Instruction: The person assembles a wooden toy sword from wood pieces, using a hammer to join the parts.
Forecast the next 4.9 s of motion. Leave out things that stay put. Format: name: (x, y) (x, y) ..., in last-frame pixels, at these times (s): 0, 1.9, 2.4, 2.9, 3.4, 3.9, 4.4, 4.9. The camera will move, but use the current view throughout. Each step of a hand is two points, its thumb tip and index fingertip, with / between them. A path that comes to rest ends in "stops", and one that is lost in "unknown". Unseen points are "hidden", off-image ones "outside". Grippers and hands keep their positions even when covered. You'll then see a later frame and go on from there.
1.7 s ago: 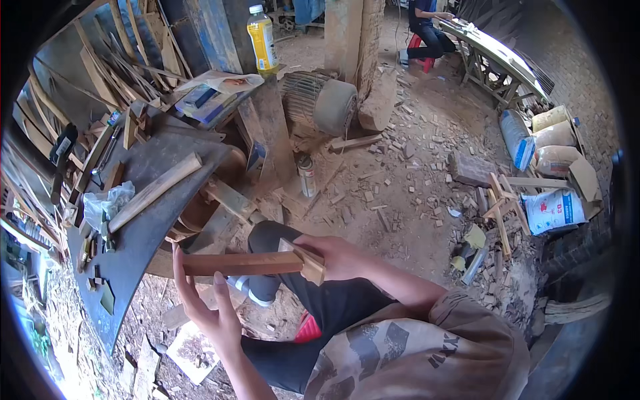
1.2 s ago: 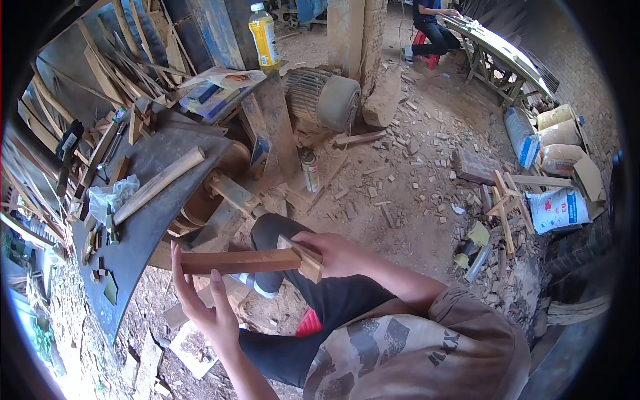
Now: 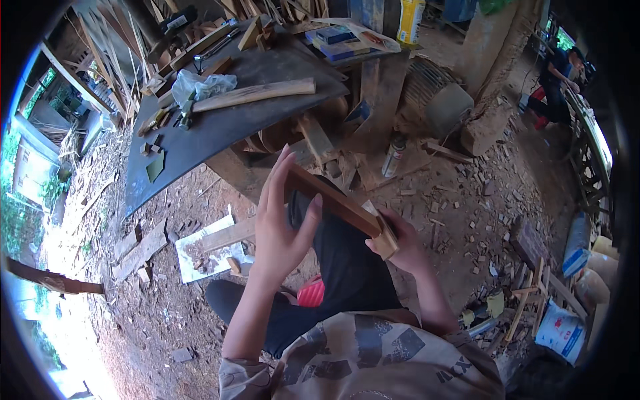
wooden toy sword with crossguard: (342, 207) (373, 145) (334, 134) (322, 111) (357, 116) (342, 111) (333, 85) (324, 74)
left hand: (317, 199)/(294, 153) (368, 84)/(365, 59) (327, 82)/(330, 57) (306, 71)/(302, 43) (278, 70)/(283, 49) (295, 77)/(295, 65) (306, 79)/(304, 64) (311, 79)/(308, 60)
right hand: (370, 244)/(379, 214) (367, 199)/(375, 176) (334, 199)/(343, 175) (322, 172)/(330, 152) (342, 164)/(341, 151) (334, 159)/(341, 146) (326, 141)/(339, 120) (320, 134)/(332, 115)

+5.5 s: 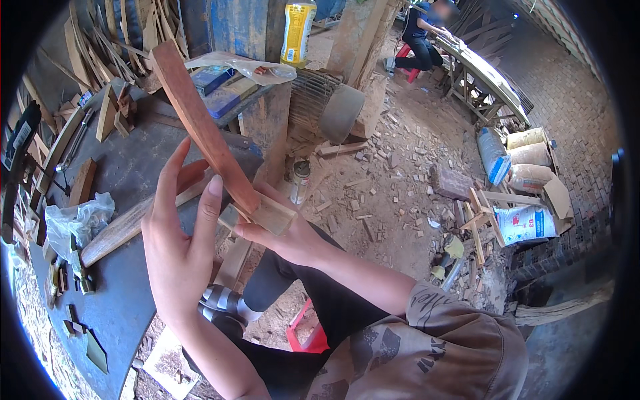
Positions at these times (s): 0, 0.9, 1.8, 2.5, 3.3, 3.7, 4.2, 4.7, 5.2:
wooden toy sword with crossguard: (216, 152) (221, 157) (225, 165) (225, 167) (225, 196) (201, 173) (214, 203) (225, 222) (200, 218)
left hand: (218, 182)/(192, 145) (222, 182)/(197, 147) (221, 186)/(196, 149) (220, 185)/(197, 147) (196, 182)/(160, 143) (194, 184)/(156, 144) (195, 187)/(152, 146) (184, 194)/(143, 152) (153, 197)/(104, 154)
right hand: (239, 232)/(242, 200) (243, 235)/(244, 204) (247, 241)/(247, 211) (250, 244)/(250, 212) (257, 261)/(249, 235) (233, 249)/(232, 238) (249, 266)/(246, 250) (265, 280)/(255, 252) (244, 274)/(241, 231)

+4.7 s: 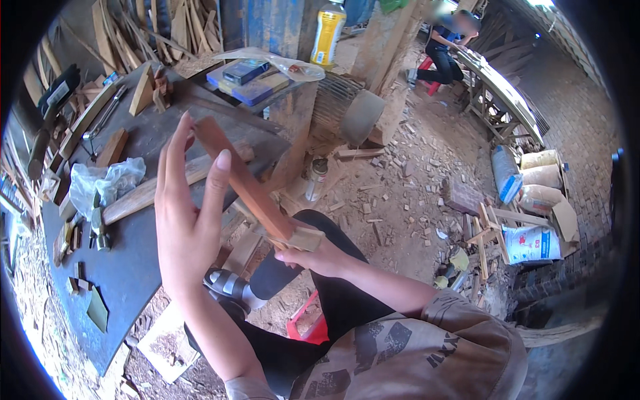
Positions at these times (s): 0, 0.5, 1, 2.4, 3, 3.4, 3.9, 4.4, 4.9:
wooden toy sword with crossguard: (253, 194) (232, 185) (245, 179) (84, 217) (89, 222) (101, 207) (98, 211) (93, 223) (96, 226)
hammer with wooden handle: (145, 196) (145, 196) (145, 196) (145, 196) (145, 196) (145, 196) (201, 169) (208, 203) (216, 211)
left hand: (226, 158)/(191, 119) (200, 154)/(156, 114) (205, 155)/(163, 111) (62, 213)/(69, 185) (70, 208)/(78, 183) (80, 196)/(89, 173) (95, 188)/(98, 172) (74, 207)/(79, 185) (73, 215)/(78, 193)
right hand: (279, 257)/(273, 232) (262, 247)/(264, 208) (279, 252)/(287, 192) (181, 198)/(176, 163) (187, 214)/(167, 169) (202, 214)/(191, 150) (212, 185)/(203, 158) (218, 216)/(206, 177) (238, 237)/(243, 200)

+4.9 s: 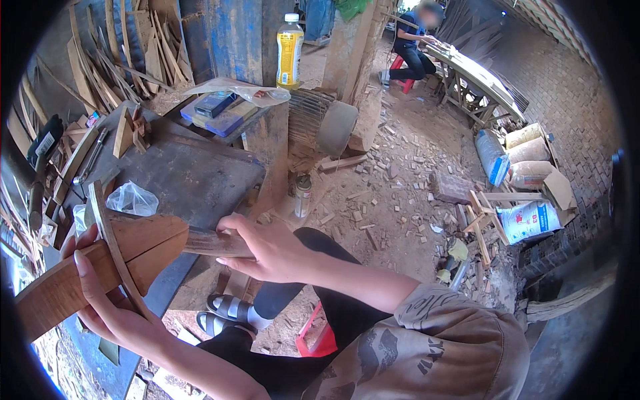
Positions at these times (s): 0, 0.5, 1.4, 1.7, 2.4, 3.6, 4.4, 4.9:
wooden toy sword with crossguard: (95, 270) (86, 274) (89, 257) (75, 266) (68, 275) (74, 367) stops
hammer with wooden handle: (203, 243) (179, 204) (213, 159) (212, 160) (209, 173) (166, 199) stops
clear plastic bag of nails: (125, 202) (125, 202) (125, 202) (125, 202) (125, 202) (125, 202) (139, 244) (136, 238)
left hand: (73, 262)/(75, 241) (73, 277)/(71, 248) (96, 241)/(93, 221) (74, 249)/(77, 234) (61, 265)/(63, 250) unknown
right hand: (226, 264)/(226, 229) (213, 269)/(226, 232) (248, 201)/(265, 155) (247, 184)/(258, 142) (225, 161)/(230, 140) (148, 307)/(131, 301) (127, 244)/(120, 235) (127, 244)/(129, 230)

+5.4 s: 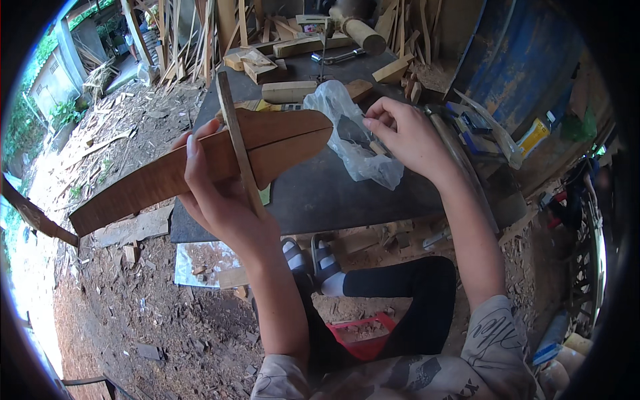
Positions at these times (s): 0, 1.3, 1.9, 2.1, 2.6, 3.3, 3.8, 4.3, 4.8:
wooden toy sword with crossguard: (212, 158) (205, 162) (209, 160) (213, 158) (213, 158) (212, 156) (206, 159) (196, 161) (195, 166)
clear plastic bag of nails: (355, 138) (349, 151) (350, 148) (343, 154) (341, 170) (353, 178) (356, 164) (336, 146) (314, 163)
left hand: (193, 148)/(194, 133) (189, 148)/(190, 137) (190, 150)/(192, 131) (189, 149)/(195, 128) (185, 152)/(194, 126) (184, 153)/(195, 124) (179, 156)/(188, 126) (169, 162)/(177, 132) (168, 168)/(176, 138)
right hand: (371, 123)/(376, 120) (359, 155)/(371, 151) (368, 145)/(371, 138) (359, 175)/(358, 161) (367, 164)/(364, 158) (342, 148)/(347, 138) (358, 137)/(369, 132) (365, 169)/(368, 161) (300, 147)/(302, 134)

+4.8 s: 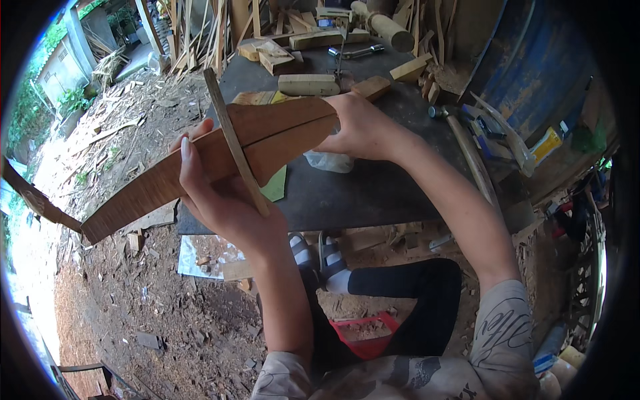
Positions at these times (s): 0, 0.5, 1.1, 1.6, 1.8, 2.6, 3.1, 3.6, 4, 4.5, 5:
wooden toy sword with crossguard: (210, 155) (214, 155) (231, 159) (343, 144) (374, 136) (430, 105) (447, 115) (457, 146) (500, 41) (502, 39) (514, 49)
clear plastic bag of nails: (330, 158) (388, 83) (396, 87) stops
small metal nail: hidden hidden (425, 172) (398, 219) (403, 219) (405, 207) (410, 209) (412, 206) (420, 202) hidden hidden
left hand: (181, 156)/(191, 125) (189, 150)/(198, 122) (239, 134)/(237, 116) (418, 151)/(409, 138) (434, 158)/(425, 147) (447, 15)/(437, 21) (482, 34)/(471, 45) (510, 60)/(498, 68) (526, 78)/(503, 68) (524, 80)/(499, 70) (531, 87)/(507, 75)
right hand: (317, 141)/(320, 127) (398, 76)/(405, 75) (437, 178)/(447, 170) (407, 227)/(411, 214) (410, 230)/(413, 215) (411, 216)/(410, 202) (416, 220)/(418, 206) (414, 216)/(417, 207) (422, 208)/(424, 199) (421, 210)/(426, 200) (424, 205)/(430, 195)

